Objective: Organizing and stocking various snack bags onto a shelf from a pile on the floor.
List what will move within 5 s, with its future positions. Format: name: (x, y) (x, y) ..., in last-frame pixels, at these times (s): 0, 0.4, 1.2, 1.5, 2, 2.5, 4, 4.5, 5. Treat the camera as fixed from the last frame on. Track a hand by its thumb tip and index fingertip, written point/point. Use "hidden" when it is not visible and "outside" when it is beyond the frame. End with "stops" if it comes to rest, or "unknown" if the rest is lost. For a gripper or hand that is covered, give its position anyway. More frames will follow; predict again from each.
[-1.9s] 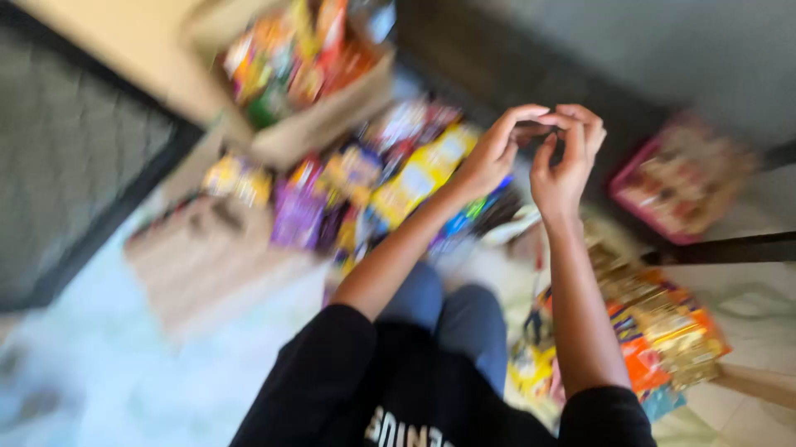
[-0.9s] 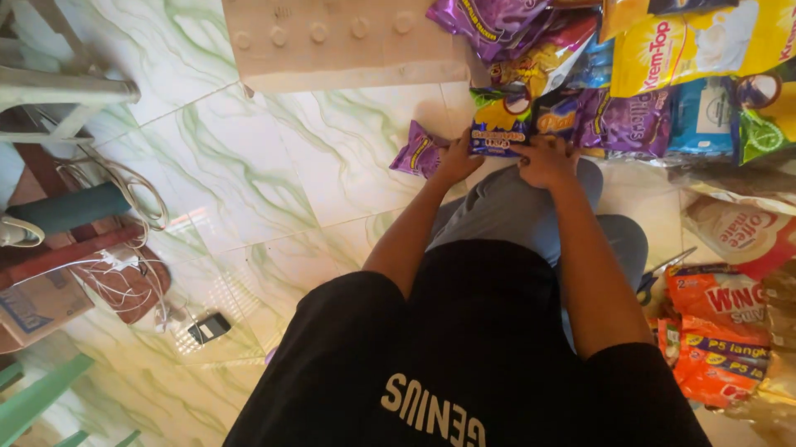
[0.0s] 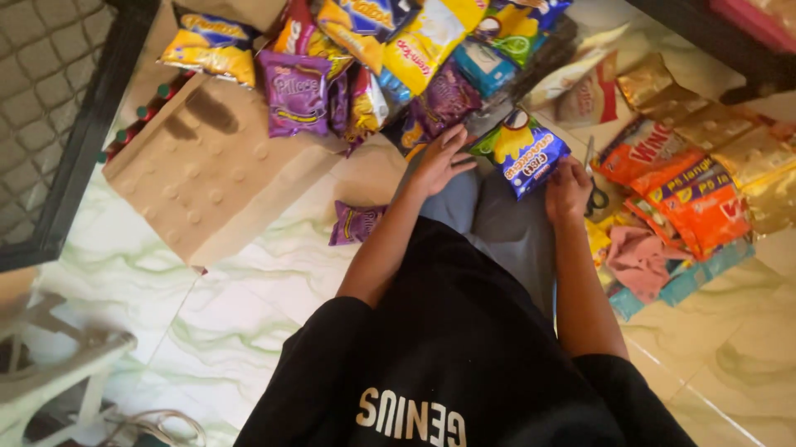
blue Fish Crackers bag: (520, 151) (518, 151) (509, 139) (515, 143) (509, 136) hidden hidden hidden hidden
left hand: (461, 134)/(466, 128) (473, 141)/(471, 145) (472, 135)/(469, 145) (471, 141)/(462, 143) (464, 133)/(469, 138) outside unknown
right hand: (563, 159)/(563, 159) (563, 153)/(558, 156) (543, 153)/(539, 157) (556, 153)/(551, 156) (567, 132)/(557, 138) unknown

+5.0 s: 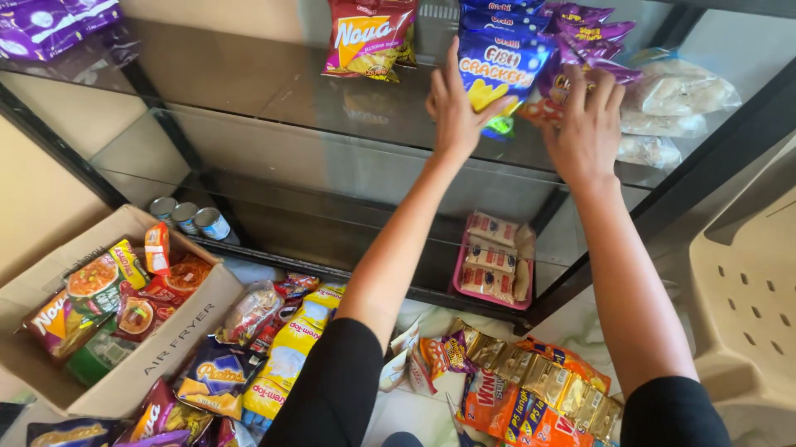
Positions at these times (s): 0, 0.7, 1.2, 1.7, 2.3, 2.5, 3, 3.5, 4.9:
blue Fish Crackers bag: (500, 78) (505, 76) (509, 85) (505, 70) (499, 75) (500, 74) (491, 81) (479, 80) (455, 80)
purple and orange Cheese Rings bag: (576, 87) (585, 85) (586, 88) (583, 89) (575, 86) (577, 86) (579, 90) (574, 84) (530, 101)
left hand: (517, 98)/(455, 41) (516, 120)/(467, 40) (516, 127)/(475, 45) (506, 126)/(480, 40) (508, 130)/(483, 45) (505, 128)/(483, 45) (506, 128)/(476, 42) (494, 128)/(470, 49) (475, 116)/(459, 68)
right hand: (541, 123)/(574, 70) (558, 115)/(578, 62) (545, 125)/(566, 70) (555, 119)/(555, 98) (553, 113)/(566, 68) (541, 125)/(561, 86) (553, 133)/(548, 104) (554, 126)/(554, 85) (536, 120)/(539, 77)

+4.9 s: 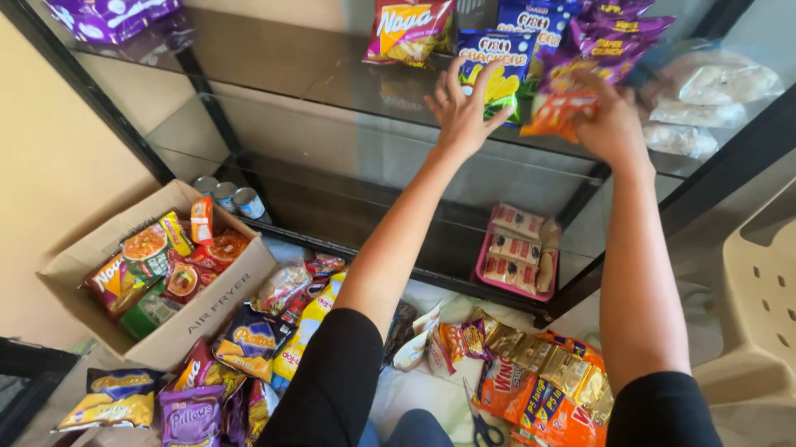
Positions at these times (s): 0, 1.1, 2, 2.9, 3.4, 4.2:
blue Fish Crackers bag: (494, 75) (420, 70) stops
purple and orange Cheese Rings bag: (570, 98) (494, 90) stops
blue and clear noodle packs: (706, 97) (706, 97) (688, 114) (670, 76) (703, 43) (733, 37)
left hand: (511, 111)/(499, 62) (497, 118)/(500, 84) (650, 127)/(664, 104) (653, 94)/(630, 108) (666, 100)/(644, 50) (682, 85)/(669, 38)
right hand: (574, 118)/(580, 73) (526, 122)/(526, 99) (701, 105)/(701, 61) (678, 71)/(721, 81) (691, 65)/(745, 37) (683, 78)/(737, 32)

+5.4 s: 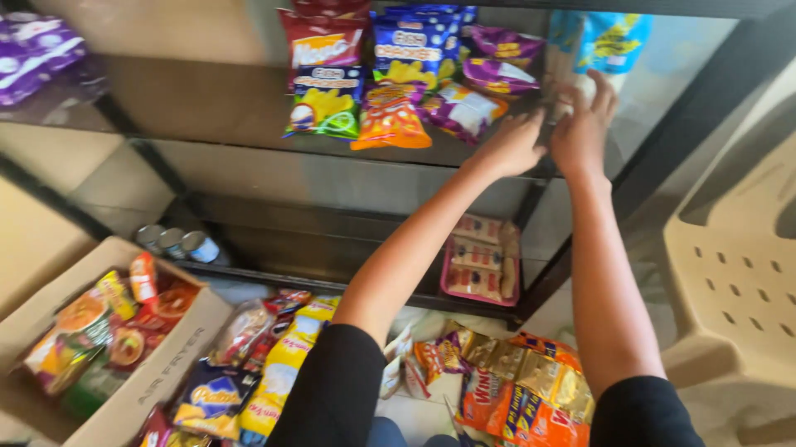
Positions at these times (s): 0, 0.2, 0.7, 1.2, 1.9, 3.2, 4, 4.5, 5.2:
purple and orange Cheese Rings bag: (463, 112) (460, 103) (500, 125) (525, 112) (521, 106) (533, 77) (550, 75) (549, 77) (541, 80)
bunch of purple Cheese Rings bags: (501, 62) (506, 63) (516, 73) (516, 52) (514, 50) (533, 32) (552, 33) (540, 42) (551, 37)
blue and clear noodle packs: (595, 60) (634, 61) stops
left hand: (541, 148)/(539, 102) (497, 156)/(505, 116) (483, 108)/(502, 88) (530, 99)/(524, 65) (535, 153)/(530, 73) (537, 111)/(474, 47) (505, 81)/(504, 39) (503, 71)/(506, 44) (497, 54)/(503, 51)
right hand: (570, 120)/(561, 85) (530, 86)/(531, 61) (528, 66)/(510, 37) (526, 71)/(521, 34) (512, 63)/(522, 25) (534, 92)/(581, 64) (530, 105)/(572, 55) (532, 103)/(558, 58) (546, 105)/(559, 68)

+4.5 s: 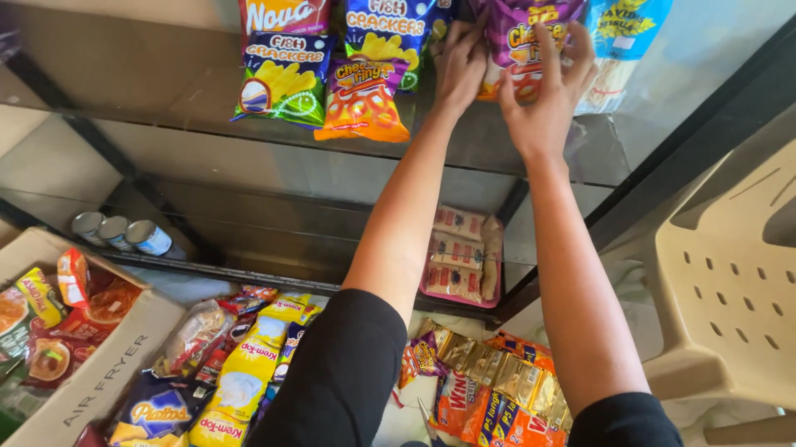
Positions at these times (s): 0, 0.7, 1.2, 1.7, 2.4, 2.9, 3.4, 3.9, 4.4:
purple and orange Cheese Rings bag: (364, 99) (364, 99) (364, 99) (364, 99) (390, 73) (466, 80) (537, 76) (541, 69) (548, 75)
purple and orange Cheese Rings bag: (531, 50) (522, 53) (530, 55) (534, 47) (564, 70) (557, 53) (547, 23) stops
bunch of purple Cheese Rings bags: (522, 6) (533, 1) outside stops
left hand: (483, 42)/(487, 10) (476, 20)/(484, 18) (490, 23)/outside (528, 38)/outside (408, 137)/(409, 78) (458, 141)/(481, 86) (536, 141)/(558, 100) (520, 125)/(543, 75) (531, 131)/(546, 85)
right hand: (510, 80)/(541, 26) (526, 83)/(541, 39) (506, 66)/(552, 51) (512, 85)/(534, 54) (520, 95)/(541, 72) (541, 54)/(582, 22) (563, 64)/(607, 27) (557, 106)/(577, 68) (555, 117)/(613, 69)

